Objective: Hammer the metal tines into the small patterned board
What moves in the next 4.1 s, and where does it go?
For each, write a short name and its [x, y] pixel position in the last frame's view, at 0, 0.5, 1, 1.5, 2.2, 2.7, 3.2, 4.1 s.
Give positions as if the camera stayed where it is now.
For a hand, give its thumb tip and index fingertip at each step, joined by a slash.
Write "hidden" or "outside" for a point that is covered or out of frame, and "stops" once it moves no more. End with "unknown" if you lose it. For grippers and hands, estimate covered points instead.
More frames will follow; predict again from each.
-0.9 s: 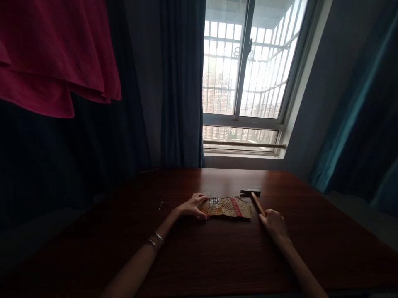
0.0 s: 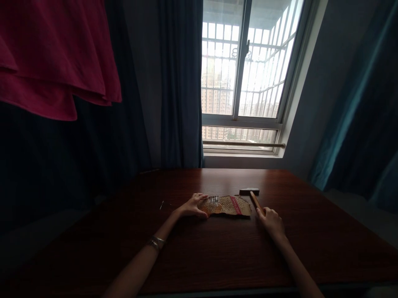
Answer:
small metal tine (nail): [162, 205] [162, 205] [164, 202] [184, 205] [219, 211] [218, 211] [222, 192] [219, 198]
left hand: [205, 218]/[209, 197] [178, 195]/[178, 196] [162, 206]/[162, 207] [170, 201]/[170, 203] [220, 212]/[220, 214] [219, 211]/[219, 213] [213, 204]/[210, 190] [217, 202]/[218, 200]
right hand: [260, 209]/[263, 212] [266, 208]/[265, 211] [267, 210]/[265, 212] [268, 208]/[266, 207] [221, 213]/[219, 214] [217, 214]/[217, 217] [222, 195]/[222, 195] [222, 196]/[220, 198]

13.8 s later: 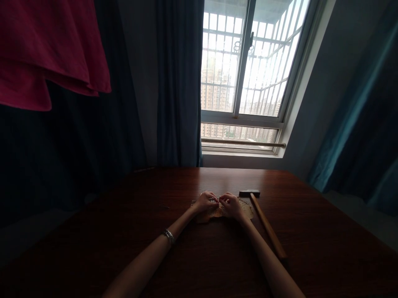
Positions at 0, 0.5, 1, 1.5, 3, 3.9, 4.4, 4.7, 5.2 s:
wooden-handled hammer: [262, 217] [262, 217] [262, 214] [260, 207] [236, 206] [237, 203] [236, 208] stops
right hand: [220, 200]/[219, 201] [220, 200]/[219, 201] [259, 209]/[261, 205] [258, 208]/[258, 212] [233, 205]/[231, 209] [233, 203]/[231, 207] [233, 205]/[230, 208] [233, 205]/[229, 206] [234, 206]/[230, 210]

